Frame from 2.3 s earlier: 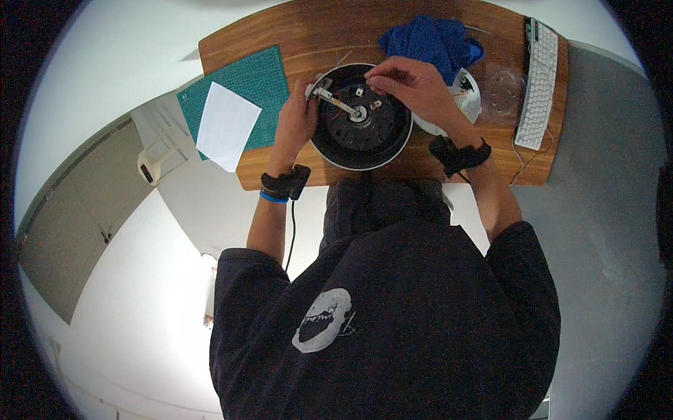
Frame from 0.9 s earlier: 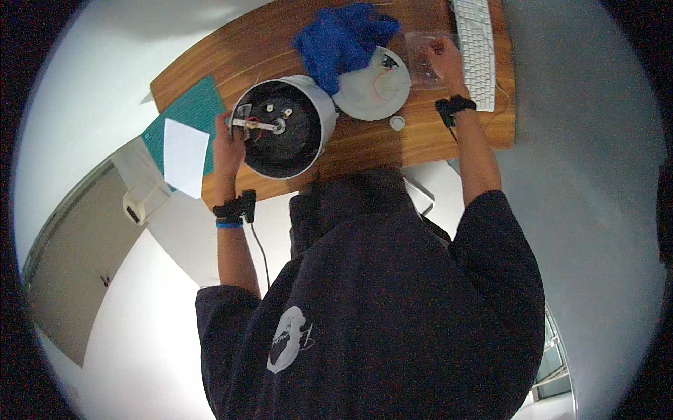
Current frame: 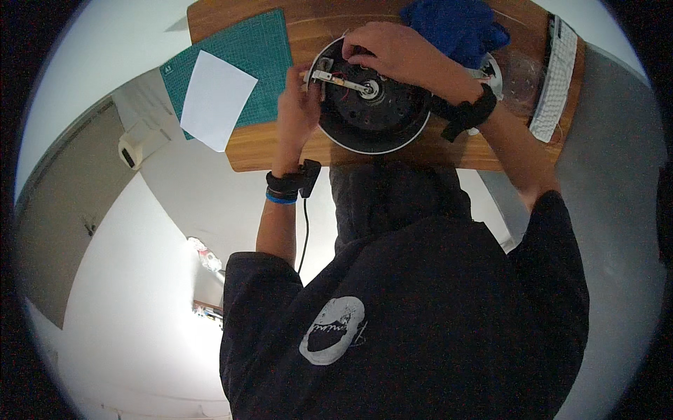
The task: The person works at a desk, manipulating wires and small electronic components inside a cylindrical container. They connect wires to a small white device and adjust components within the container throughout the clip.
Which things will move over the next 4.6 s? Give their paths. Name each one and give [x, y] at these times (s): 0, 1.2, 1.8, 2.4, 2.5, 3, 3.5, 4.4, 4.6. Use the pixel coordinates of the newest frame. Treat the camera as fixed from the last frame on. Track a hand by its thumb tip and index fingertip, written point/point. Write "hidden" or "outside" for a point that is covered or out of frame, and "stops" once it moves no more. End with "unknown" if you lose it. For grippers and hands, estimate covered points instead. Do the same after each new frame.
cylindrical rice cooker body: [371, 94] [386, 114] [386, 110] [382, 111] [382, 110] [384, 112] [386, 111] stops
white control panel with wire: [306, 79] [326, 70] [339, 68] [337, 65] [336, 63] [337, 67] [338, 67] [341, 61] [341, 61]
metal switch lever assembly: [341, 82] [356, 89] [357, 81] [354, 80] [354, 77] [354, 87] [355, 94] [366, 98] [363, 100]
left hand: [316, 83]/[310, 69] [319, 84]/[312, 67] [341, 82]/[337, 65] [342, 85]/[336, 63] [342, 83]/[336, 63] [337, 83]/[341, 63] [349, 86]/[349, 60] [351, 89]/[353, 79] [346, 86]/[351, 77]
right hand: [354, 58]/[351, 51] [367, 101]/[373, 91] [363, 97]/[374, 89] [358, 88]/[372, 83] [359, 88]/[373, 83] [357, 105]/[361, 90] [364, 100]/[366, 93] [379, 119]/[382, 107] [378, 120]/[379, 108]

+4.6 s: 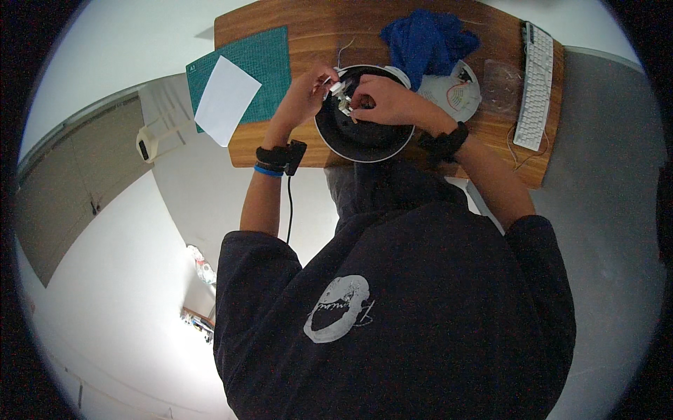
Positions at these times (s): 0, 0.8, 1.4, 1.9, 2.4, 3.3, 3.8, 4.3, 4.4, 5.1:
left hand: [330, 87]/[335, 80] [346, 91]/[336, 73] [339, 96]/[336, 78] [340, 97]/[339, 80] [342, 98]/[341, 83] [345, 98]/[346, 82] [349, 100]/[349, 84] [349, 98]/[350, 82] [352, 98]/[350, 81] [357, 95]/[348, 79]
right hand: [354, 114]/[356, 106] [359, 103]/[354, 100] [352, 86]/[350, 79] [351, 87]/[348, 78] [356, 90]/[350, 81] [360, 89]/[351, 82] [362, 90]/[355, 84] [361, 79]/[357, 77] [358, 72]/[354, 69] [366, 76]/[357, 72]

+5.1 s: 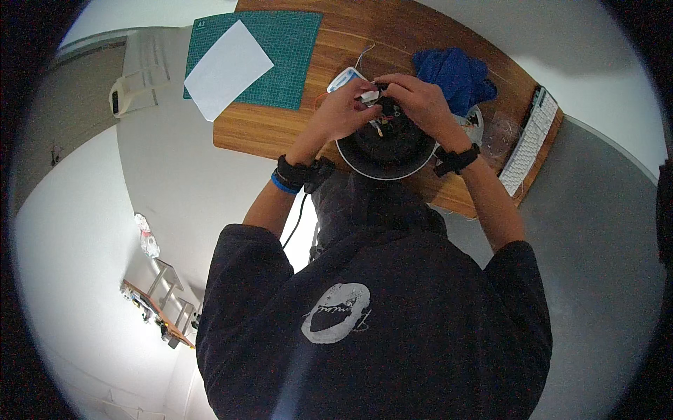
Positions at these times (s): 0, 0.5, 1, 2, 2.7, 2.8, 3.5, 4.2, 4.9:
white control panel with wire: [346, 82] [346, 82] [351, 84] [332, 68] [367, 87] [367, 83] [361, 82] [360, 87] [367, 97]
metal switch lever assembly: [372, 109] [378, 113] [378, 110] [376, 114] [375, 122] stops
left hand: [378, 110]/[371, 90] [363, 107]/[361, 96] [343, 89]/[334, 62] [324, 67]/[328, 53] [370, 89]/[371, 92] [364, 88]/[365, 87] [359, 89]/[362, 78] [350, 86]/[354, 78] [375, 116]/[377, 88]
right hand: [394, 96]/[388, 90] [397, 98]/[391, 93] [396, 94]/[389, 89] [392, 98]/[390, 96] [387, 107]/[387, 105] [388, 108]/[387, 105] [389, 108]/[387, 106] [388, 108]/[388, 105] [390, 106]/[385, 100]

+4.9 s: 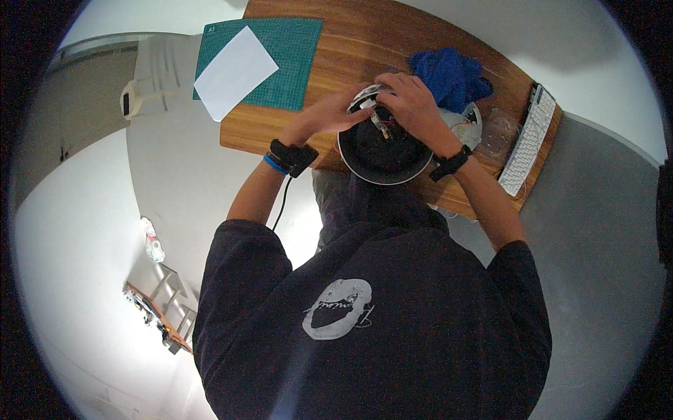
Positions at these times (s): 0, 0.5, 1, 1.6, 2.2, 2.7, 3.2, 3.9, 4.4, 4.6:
white control panel with wire: [365, 94] [365, 97] [369, 91] [367, 92] [345, 82] stops
metal switch lever assembly: [375, 118] [376, 118] [377, 116] [378, 121] [382, 122] [384, 120] [384, 123] [387, 125] [380, 119] [381, 119]
left hand: [373, 112]/[375, 86] [369, 115]/[367, 90] [368, 98]/[375, 88] [359, 100]/[369, 92] [376, 105]/[379, 97] [376, 104]/[377, 102] stops
right hand: [387, 103]/[382, 97] [385, 103]/[377, 97] [389, 103]/[382, 96] [390, 106]/[384, 102] [389, 104]/[384, 99] [388, 101]/[382, 96] [391, 104]/[383, 97] [393, 110]/[391, 101] [366, 128]/[387, 107] [370, 121]/[386, 104]

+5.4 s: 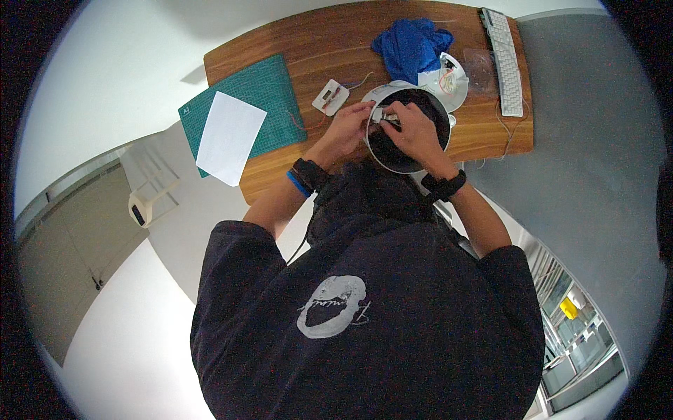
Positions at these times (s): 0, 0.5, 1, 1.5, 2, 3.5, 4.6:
metal switch lever assembly: [386, 118] [393, 124] [393, 127] [396, 129] [388, 128] [389, 132] [394, 130]
left hand: [368, 106]/[377, 104] [376, 111]/[383, 108] [376, 114]/[381, 109] [379, 119]/[385, 112] [381, 129]/[384, 118] [380, 119]/[384, 114] [373, 117]/[378, 113]
right hand: [384, 124]/[388, 112] [391, 129]/[396, 118] [390, 131]/[395, 121] [393, 134]/[398, 123] [388, 131]/[391, 123] [387, 132]/[392, 123] [427, 126]/[427, 118]

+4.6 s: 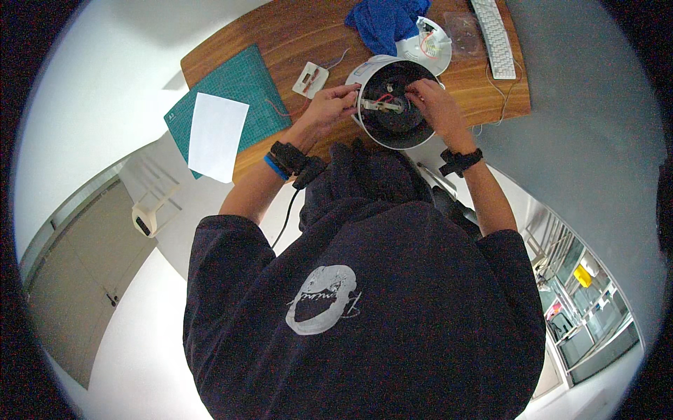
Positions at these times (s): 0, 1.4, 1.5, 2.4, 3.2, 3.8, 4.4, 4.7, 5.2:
metal switch lever assembly: [380, 105] [383, 104] [384, 105] [379, 102] [385, 104] [378, 101] [368, 97] stops
left hand: [355, 93]/[361, 89] [360, 92]/[366, 87] [361, 92]/[367, 88] [358, 90]/[365, 87] [362, 92]/[369, 87] [353, 90]/[361, 85] [343, 88]/[352, 83] stops

